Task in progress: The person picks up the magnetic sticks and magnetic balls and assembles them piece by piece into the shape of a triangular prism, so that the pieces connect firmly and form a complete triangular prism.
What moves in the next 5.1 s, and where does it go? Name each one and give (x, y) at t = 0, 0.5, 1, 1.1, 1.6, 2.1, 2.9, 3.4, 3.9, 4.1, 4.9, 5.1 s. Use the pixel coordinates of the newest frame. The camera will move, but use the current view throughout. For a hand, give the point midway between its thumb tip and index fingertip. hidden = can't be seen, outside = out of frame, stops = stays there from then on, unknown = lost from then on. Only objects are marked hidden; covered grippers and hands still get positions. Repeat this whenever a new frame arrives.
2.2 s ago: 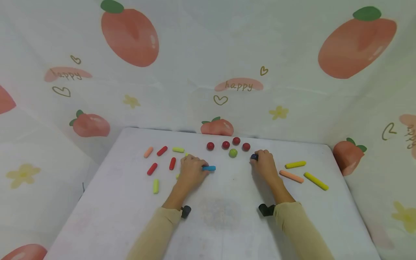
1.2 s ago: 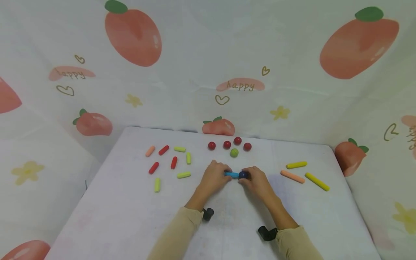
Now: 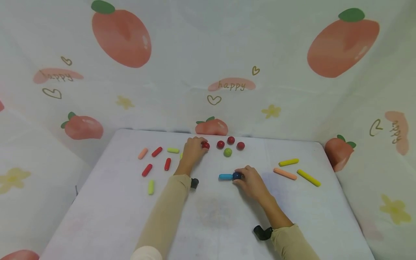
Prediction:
red magnetic ball: (205, 146) (208, 159) (215, 176) stops
short lime magnetic stick: (176, 176) (176, 176) (176, 176) (176, 176) (178, 176) (179, 175) (213, 158) (219, 164) (216, 167) stops
left hand: (205, 146) (207, 160) (214, 177) (214, 178) (192, 171) (179, 174) (212, 160) (219, 165) (214, 170) (211, 174) (212, 179) (212, 179)
right hand: (233, 178) (233, 178) (233, 178) (233, 178) (233, 178) (233, 178) (233, 178) (233, 178) (230, 179) (229, 178) (226, 153) (226, 155)

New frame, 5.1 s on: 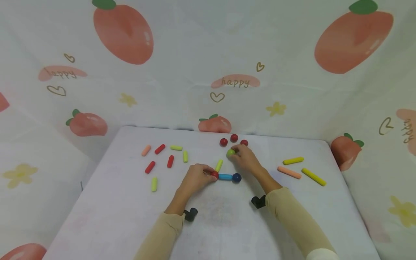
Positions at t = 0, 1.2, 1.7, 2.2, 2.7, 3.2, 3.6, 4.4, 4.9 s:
blue magnetic stick: (226, 177) (224, 177) (221, 171) (219, 166) stops
dark blue magnetic ball: (237, 178) (232, 185) (220, 181) (213, 174) stops
red magnetic ball: (214, 176) (215, 169) (222, 161) (225, 158) stops
short lime magnetic stick: (219, 165) (225, 165) (231, 166) stops
green magnetic ball: (231, 154) (235, 160) (241, 171) stops
short lime magnetic stick: (185, 156) (185, 156) (185, 156) (185, 156) (185, 156) (187, 156) (221, 166) (229, 172) (228, 173)
left hand: (214, 177) (213, 168) (220, 182) (212, 175) (185, 155) (185, 158) (218, 168) (222, 172) (214, 175)
right hand: (229, 153) (232, 161) (239, 172) (237, 174) stops

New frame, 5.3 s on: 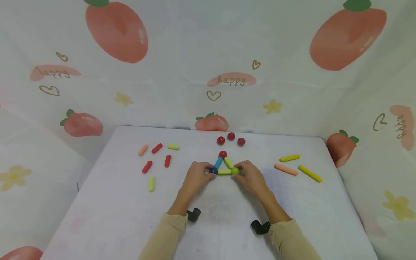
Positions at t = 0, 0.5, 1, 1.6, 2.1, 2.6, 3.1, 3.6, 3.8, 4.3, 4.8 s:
blue magnetic stick: (218, 162) (218, 163) (218, 163) (218, 163) (218, 163) (229, 163) (230, 163) (230, 163) (230, 163) (226, 162) (226, 162)
dark blue magnetic ball: (213, 171) (213, 173) (213, 173) (213, 173) (213, 173) (222, 173) (224, 173) (224, 173) (224, 173) (218, 172) (219, 172)
red magnetic ball: (223, 154) (223, 154) (223, 154) (223, 154) (223, 154) (233, 155) stops
short lime magnetic stick: (229, 162) (229, 163) (229, 163) (229, 163) (229, 163) (239, 165) (240, 165) (240, 165) (240, 165) (236, 164) (236, 164)
green magnetic ball: (235, 171) (235, 171) (235, 171) (235, 171) (235, 171) (244, 173) (246, 173) (246, 173) (246, 173) (240, 173) (240, 173)
short lime magnetic stick: (224, 172) (224, 172) (224, 172) (224, 172) (224, 172) (234, 173) (235, 173) (235, 173) (235, 173) (229, 172) (229, 172)
short red magnetic stick: (168, 160) (169, 160) (171, 159) (203, 159) (212, 166) (223, 168) (224, 168) (224, 168) (224, 168) (219, 167) (219, 167)
red magnetic ball: (221, 140) (221, 140) (221, 140) (221, 140) (221, 140) (221, 140) (221, 140) (221, 139) (219, 140) (216, 156) (219, 159)
left hand: (213, 173) (181, 155) (169, 156) (203, 157) (213, 165) (208, 151) (218, 139) (221, 140) (218, 141) (215, 157) (216, 162)
right hand: (231, 173) (232, 174) (232, 173) (232, 173) (232, 173) (241, 175) (243, 175) (243, 176) (243, 176) (238, 176) (238, 176)

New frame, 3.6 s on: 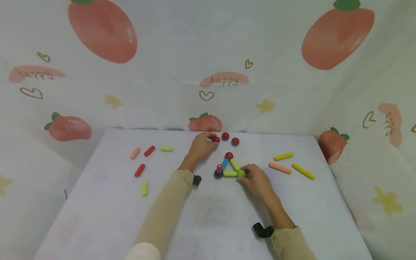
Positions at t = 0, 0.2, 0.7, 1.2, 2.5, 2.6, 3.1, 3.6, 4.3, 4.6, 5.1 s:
dark blue magnetic ball: (218, 174) (218, 174) (213, 173) (214, 174) (214, 157) (215, 156) (215, 156) (215, 156) (211, 154) stops
red magnetic ball: (229, 156) (229, 156) (226, 156) (226, 156) (232, 170) (232, 170) (232, 170) (231, 169) (227, 167) stops
short lime magnetic stick: (235, 165) (235, 165) (230, 165) (230, 165) (221, 174) (221, 174) (221, 174) (221, 174) (217, 171) stops
green magnetic ball: (240, 173) (241, 174) (235, 173) (235, 173) (210, 176) (210, 176) (210, 176) (210, 176) (207, 174) stops
short lime magnetic stick: (229, 174) (229, 174) (224, 173) (224, 173) (213, 166) (213, 166) (213, 166) (213, 166) (210, 162) stops
short red magnetic stick: (219, 169) (219, 169) (214, 168) (214, 168) (216, 151) (216, 152) (216, 152) (216, 152) (213, 149) stops
red magnetic ball: (215, 139) (213, 141) (210, 158) (213, 161) (217, 145) (217, 145) (217, 145) (217, 145) (214, 142) stops
short lime magnetic stick: (166, 149) (166, 149) (166, 149) (166, 149) (166, 149) (166, 149) (168, 149) (177, 148) (206, 168) stops
left hand: (215, 140) (212, 142) (209, 158) (211, 163) (209, 179) (207, 176) (168, 147) (177, 149) (204, 169) (206, 170) (206, 173)
right hand: (238, 176) (238, 176) (233, 177) (233, 177) (229, 172) (229, 172) (229, 172) (229, 172) (225, 169) (224, 168) (230, 150)

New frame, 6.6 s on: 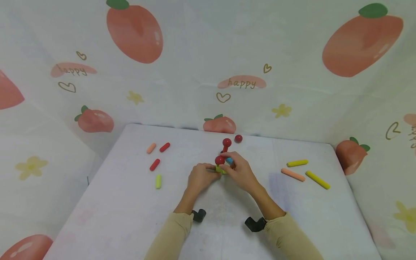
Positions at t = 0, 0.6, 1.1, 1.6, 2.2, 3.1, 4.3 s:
blue magnetic stick: (229, 160) (229, 160) (228, 161) (229, 160) (221, 155) stops
dark blue magnetic ball: (224, 154) (224, 154) (218, 158) (219, 157) (216, 163) stops
red magnetic ball: hidden (238, 167) (239, 162) (239, 163) (225, 148) stops
short lime magnetic stick: (229, 171) (229, 171) (235, 168) (235, 167) (230, 156) stops
green magnetic ball: (219, 172) (218, 172) (226, 178) (225, 176) (237, 163) stops
short red magnetic stick: (225, 149) (225, 149) (219, 153) (220, 153) (215, 159) stops
red magnetic ball: (227, 142) (227, 142) (220, 146) (221, 146) (215, 153) stops
short lime magnetic stick: (219, 168) (219, 170) (227, 175) (226, 175) (239, 160) (240, 160) hidden
red magnetic ball: (220, 160) (219, 164) (229, 168) (228, 169) (241, 153) stops
long peach magnetic stick: (293, 175) (293, 175) (293, 175) (293, 175) (293, 175) (293, 175) (230, 143)
left hand: (217, 173) (217, 173) (214, 169) (217, 157) (215, 164) stops
right hand: (218, 162) (232, 165) (239, 163) (225, 181) (239, 165) (283, 172) (227, 145)

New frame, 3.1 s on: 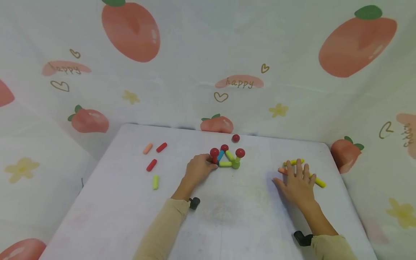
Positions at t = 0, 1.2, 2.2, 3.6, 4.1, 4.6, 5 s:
long peach magnetic stick: (283, 170) (229, 143) (227, 158) stops
short lime magnetic stick: (155, 182) (155, 182) (155, 182) (155, 182) (155, 182) (160, 178) (192, 155)
left hand: (214, 165) (214, 164) (214, 164) (210, 161) (158, 172) (158, 177) (191, 155)
right hand: (281, 171) (225, 145) (223, 158) (233, 165) stops

